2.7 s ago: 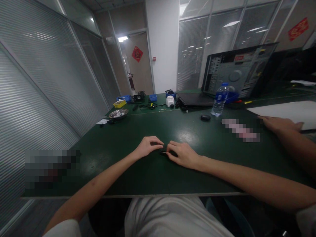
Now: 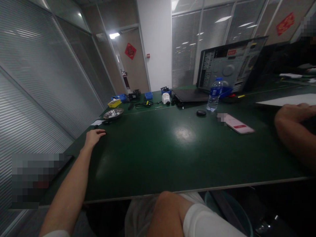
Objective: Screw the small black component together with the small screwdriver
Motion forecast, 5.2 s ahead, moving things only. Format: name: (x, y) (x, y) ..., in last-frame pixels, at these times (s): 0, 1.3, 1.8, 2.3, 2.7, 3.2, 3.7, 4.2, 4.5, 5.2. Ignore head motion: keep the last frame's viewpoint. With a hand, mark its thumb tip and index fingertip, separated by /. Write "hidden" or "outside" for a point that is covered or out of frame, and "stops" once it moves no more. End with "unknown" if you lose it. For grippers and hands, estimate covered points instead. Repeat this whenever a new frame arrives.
small black component: hidden (103, 133) (149, 141) (158, 146) (160, 148) (160, 149) (159, 150) (162, 150) (158, 146) hidden
left hand: (105, 133)/(105, 132) (103, 133)/(103, 133) (147, 141)/(147, 141) (160, 150)/(161, 144) (159, 149)/(161, 148) (161, 150)/(162, 149) (158, 144)/(159, 143) (161, 152)/(163, 149) (158, 148)/(160, 146) (102, 135)/(101, 133)

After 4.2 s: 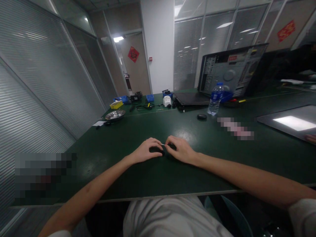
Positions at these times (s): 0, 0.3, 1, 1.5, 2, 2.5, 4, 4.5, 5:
left hand: (161, 154)/(164, 151) (158, 150)/(160, 148) (104, 136)/(103, 134) (98, 136)/(97, 135) (97, 136)/(97, 135) (97, 136)/(96, 136) (157, 150)/(160, 148) stops
right hand: (166, 147)/(167, 147) (166, 147)/(167, 147) (167, 148)/(167, 148) (167, 148)/(168, 148) (167, 148)/(167, 148) (166, 149)/(167, 148) (167, 150)/(166, 150) (164, 151)/(163, 151) (163, 152)/(163, 152)

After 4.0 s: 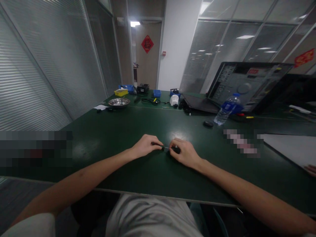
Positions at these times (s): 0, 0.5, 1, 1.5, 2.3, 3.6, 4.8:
small black component: (162, 147) (162, 148) (164, 148) (161, 149) (131, 125) hidden hidden
small black component: hidden hidden hidden hidden hidden (100, 118) (164, 149)
left hand: (162, 148)/(165, 147) (162, 149)/(165, 148) (163, 148)/(165, 147) (160, 143)/(164, 144) (131, 127)/(133, 123) (99, 119)/(100, 117) (164, 152)/(164, 150)

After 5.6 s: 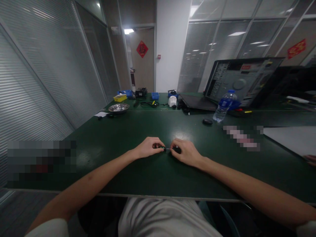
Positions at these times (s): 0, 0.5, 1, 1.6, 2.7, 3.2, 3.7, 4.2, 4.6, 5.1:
small black component: hidden hidden hidden hidden hidden hidden hidden hidden (109, 127) (163, 148)
left hand: (165, 151)/(166, 148) (166, 152)/(168, 149) (164, 146)/(166, 144) (166, 152)/(167, 149) (102, 126)/(103, 124) (102, 126)/(102, 125) (102, 125)/(102, 125) (101, 126)/(101, 125) (109, 126)/(109, 125) (163, 149)/(162, 146)

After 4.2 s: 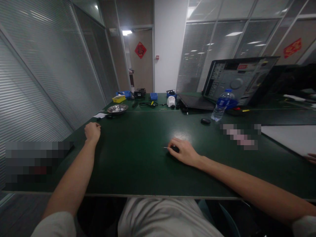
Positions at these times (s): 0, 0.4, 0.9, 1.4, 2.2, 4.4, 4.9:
small black component: hidden (108, 127) (162, 147) (163, 149) (164, 148) hidden hidden
left hand: (100, 127)/(100, 126) (108, 127)/(108, 126) (161, 149)/(161, 145) (162, 150)/(164, 147) (163, 150)/(165, 148) (102, 127)/(102, 126) (100, 127)/(101, 124)

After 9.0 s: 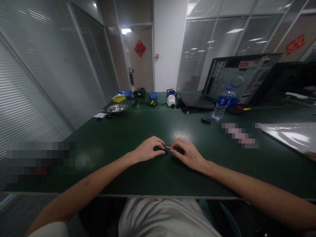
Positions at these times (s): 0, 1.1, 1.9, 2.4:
small black component: (165, 151) (102, 126) hidden hidden
left hand: (165, 153)/(166, 152) (101, 127)/(103, 126) (100, 128)/(100, 125) (101, 127)/(101, 127)

